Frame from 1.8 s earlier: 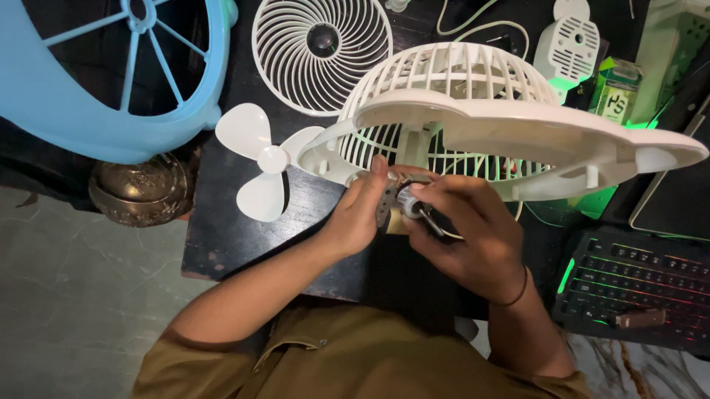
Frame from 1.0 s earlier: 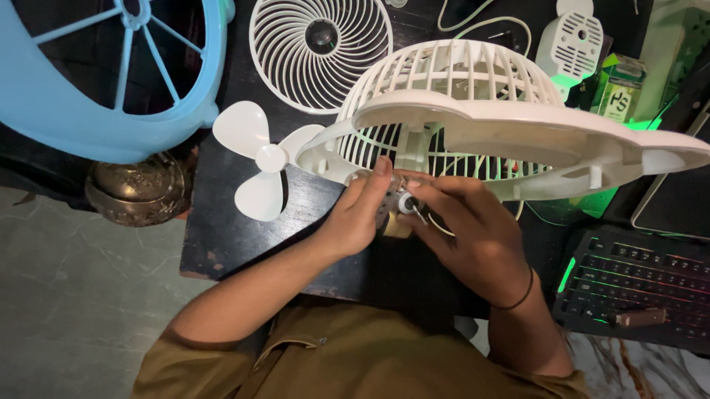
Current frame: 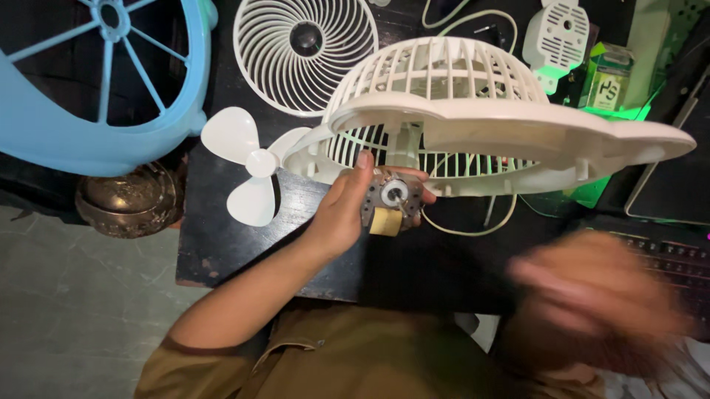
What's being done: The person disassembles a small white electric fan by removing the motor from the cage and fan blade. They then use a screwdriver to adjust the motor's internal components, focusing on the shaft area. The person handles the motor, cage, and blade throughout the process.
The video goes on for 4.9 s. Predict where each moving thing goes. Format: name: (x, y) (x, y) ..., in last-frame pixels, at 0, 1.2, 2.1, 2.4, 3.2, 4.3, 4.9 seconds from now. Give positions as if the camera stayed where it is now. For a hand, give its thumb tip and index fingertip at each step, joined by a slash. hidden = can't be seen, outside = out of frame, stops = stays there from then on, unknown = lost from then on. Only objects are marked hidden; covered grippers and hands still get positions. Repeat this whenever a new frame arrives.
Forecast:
fan motor with yellow coil: (392, 204) (388, 205) (390, 201) (388, 209) (389, 211) (398, 197) (416, 199)
rotor with metal shaft: (395, 194) (393, 193) (392, 189) (389, 197) (390, 206) (415, 207) (423, 218)
black motor bearing bracket: hidden hidden (449, 190) (426, 171) (409, 175) (439, 171) (452, 176)
left hand: (362, 152)/(424, 180) (358, 149)/(423, 178) (349, 153)/(403, 170) (367, 161)/(408, 183) (372, 193)/(399, 186) (398, 205)/(399, 167) (411, 218)/(423, 181)
right hand: (497, 256)/(522, 236) (481, 78)/(483, 67) (459, 205)/(472, 185) (438, 181)/(446, 163) (417, 192)/(412, 172) (444, 170)/(443, 161) (458, 187)/(460, 167)

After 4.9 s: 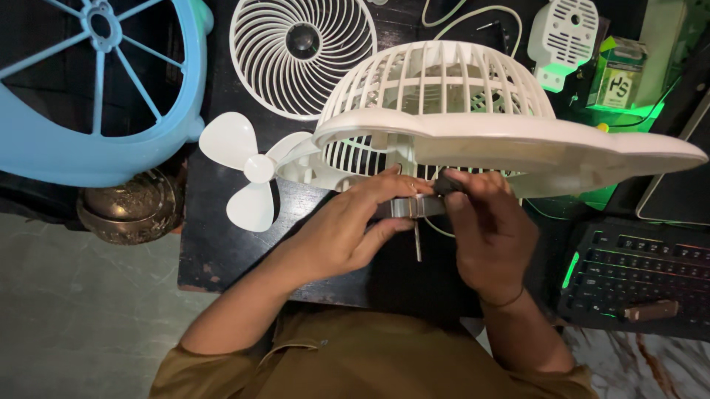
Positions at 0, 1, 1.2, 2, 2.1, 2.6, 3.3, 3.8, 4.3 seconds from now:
fan motor with yellow coil: (410, 207) (409, 208) (412, 224) (428, 242) (429, 249) (456, 226) (439, 203) (443, 158) (441, 177)
rotor with metal shaft: (417, 227) (403, 231) (407, 242) (425, 265) (425, 274) (450, 262) (431, 227) (435, 187) (432, 204)
white fan cage housing: (457, 124) (457, 124) (457, 124) (457, 124) (457, 124) (457, 124) (476, 122) (486, 73) (487, 79)
black motor bearing bracket: (447, 184) (450, 176) (446, 183) (457, 201) (459, 204) (478, 175) (467, 171) (454, 132) (456, 124)
left hand: (405, 227)/(416, 190) (402, 220)/(404, 190) (406, 236)/(402, 206) (407, 264)/(411, 224) (407, 274)/(411, 234) (425, 267)/(437, 215) (417, 222)/(425, 186) (412, 170)/(422, 136) (412, 188)/(425, 158)
right hand: (453, 194)/(455, 175) (454, 198)/(449, 189) (449, 235)/(443, 202) (438, 248)/(453, 220) (443, 256)/(457, 226) (500, 216)/(493, 188) (452, 167)/(447, 151) (437, 120)/(446, 99) (466, 131)/(478, 108)

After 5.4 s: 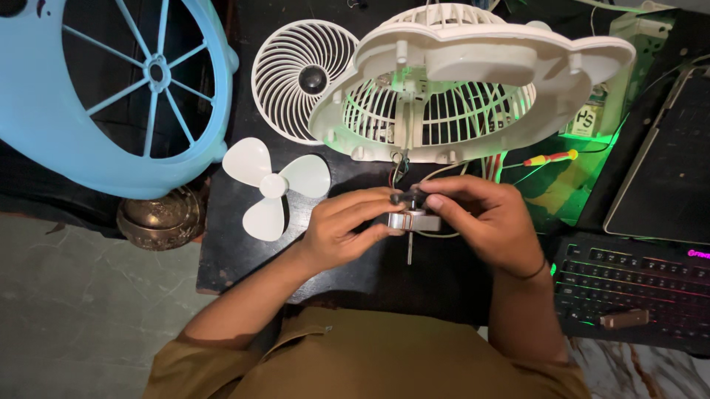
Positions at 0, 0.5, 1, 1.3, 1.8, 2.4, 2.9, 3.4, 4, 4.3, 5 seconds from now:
fan motor with yellow coil: (413, 222) (413, 224) (413, 226) (410, 224) (409, 227) (408, 236) (409, 238) (404, 214) (400, 216) (394, 213) (395, 219)
rotor with metal shaft: (410, 239) (409, 242) (406, 246) (404, 244) (404, 246) (408, 246) (410, 247) (398, 231) (403, 223) (400, 221) (397, 229)
black motor bearing bracket: (410, 198) (411, 203) (406, 208) (409, 202) (407, 207) (410, 226) (410, 232) (404, 199) (399, 210) (396, 209) (398, 216)
left hand: (396, 231)/(396, 203) (397, 232)/(393, 207) (397, 234)/(385, 207) (393, 230)/(388, 206) (392, 232)/(385, 208) (395, 243)/(386, 227) (394, 242)/(386, 229) (387, 222)/(377, 199) (382, 226)/(380, 220) (379, 224)/(378, 222) (381, 237)/(373, 228)
right hand: (435, 203)/(426, 189) (435, 209)/(431, 196) (434, 215)/(424, 199) (435, 213)/(431, 198) (434, 217)/(426, 200) (433, 232)/(425, 213) (436, 238)/(426, 219) (429, 232)/(417, 193) (427, 228)/(422, 203) (426, 230)/(424, 212) (420, 236)/(434, 210)

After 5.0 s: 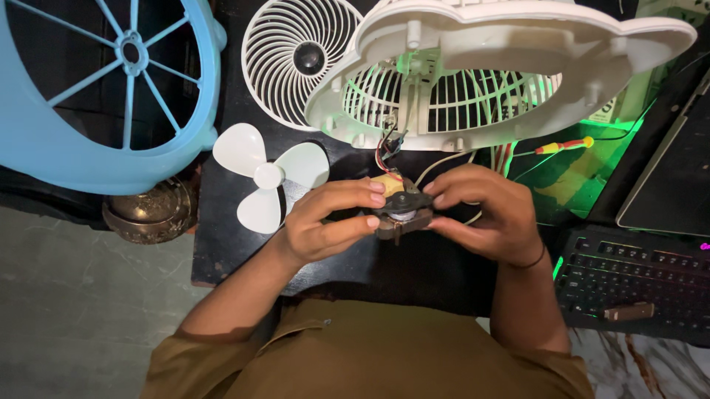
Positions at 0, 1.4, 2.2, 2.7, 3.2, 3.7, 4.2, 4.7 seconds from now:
fan motor with yellow coil: (399, 206) (403, 208) (405, 208) (407, 187) (405, 189) (409, 192) stops
rotor with metal shaft: (402, 217) (404, 222) (403, 226) (409, 206) (411, 189) (415, 184) stops
left hand: (383, 226)/(375, 218) (381, 226)/(377, 218) (386, 223)/(373, 191) (386, 202)/(380, 160) (390, 193)/(390, 168) (389, 181)/(401, 164) (396, 176)/(414, 182) (390, 192)/(409, 173)
right hand: (426, 224)/(442, 197) (429, 222)/(435, 193) (425, 217)/(435, 187) (430, 197)/(431, 169) (434, 183)/(428, 169) (440, 177)/(432, 169) (447, 170)/(438, 172) (445, 172)/(436, 171)

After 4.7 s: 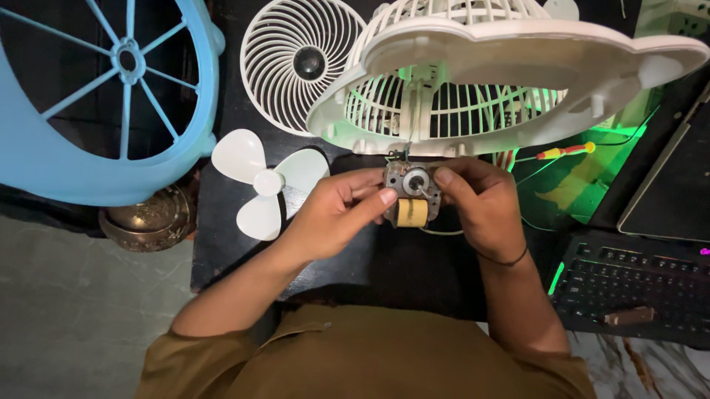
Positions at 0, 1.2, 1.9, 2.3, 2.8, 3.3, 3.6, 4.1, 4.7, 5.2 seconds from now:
fan motor with yellow coil: (412, 194) (406, 177) (404, 178) (403, 176) (403, 178) (407, 182) (411, 185) stops
rotor with metal shaft: (416, 182) (408, 163) (407, 164) (406, 160) (407, 164) (411, 168) (414, 171) (412, 174) (413, 177) (416, 180)
black bearing bracket with screws: hidden hidden hidden hidden hidden hidden (567, 149) (457, 186) (447, 183) (464, 187)
left hand: (390, 196)/(408, 176) (382, 173)/(396, 162) (379, 176)/(395, 161) (379, 171)/(394, 155) (380, 173)/(394, 159) (382, 177)/(396, 160) (385, 184)/(400, 166) stops
right hand: (443, 175)/(434, 174) (613, 158)/(593, 161) (550, 12)/outside (542, 16)/outside (556, 39)/(576, 12) outside (583, 174)/(625, 168) (469, 193)/(490, 186) (460, 194)/(475, 182) (478, 191)/(495, 185)

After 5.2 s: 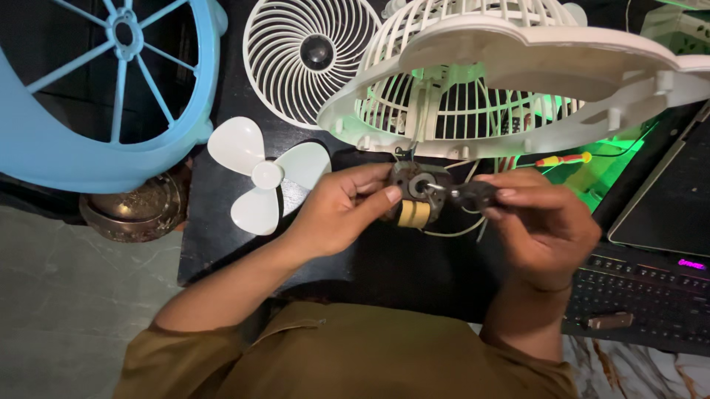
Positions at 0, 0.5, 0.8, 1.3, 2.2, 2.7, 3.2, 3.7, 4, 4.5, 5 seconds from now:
black bearing bracket with screws: (473, 195) (452, 209) (434, 202) (429, 201) (420, 187) stops
left hand: (394, 194)/(407, 171) (392, 192)/(407, 172) (392, 190)/(407, 173) (392, 190)/(407, 172) (393, 191)/(408, 174) (394, 192)/(408, 176) (392, 191)/(407, 185) (392, 192)/(406, 178) (395, 196)/(410, 183) (401, 208)/(412, 187) (399, 201)/(406, 174)
right hand: (486, 200)/(504, 195) (475, 215)/(489, 206) (456, 213)/(469, 202) (453, 208)/(462, 199) (444, 206)/(454, 193) (442, 200)/(452, 194) (453, 197)/(453, 185) (430, 213)/(448, 178) (427, 207)/(430, 182) (426, 209)/(429, 181) (435, 208)/(436, 162)

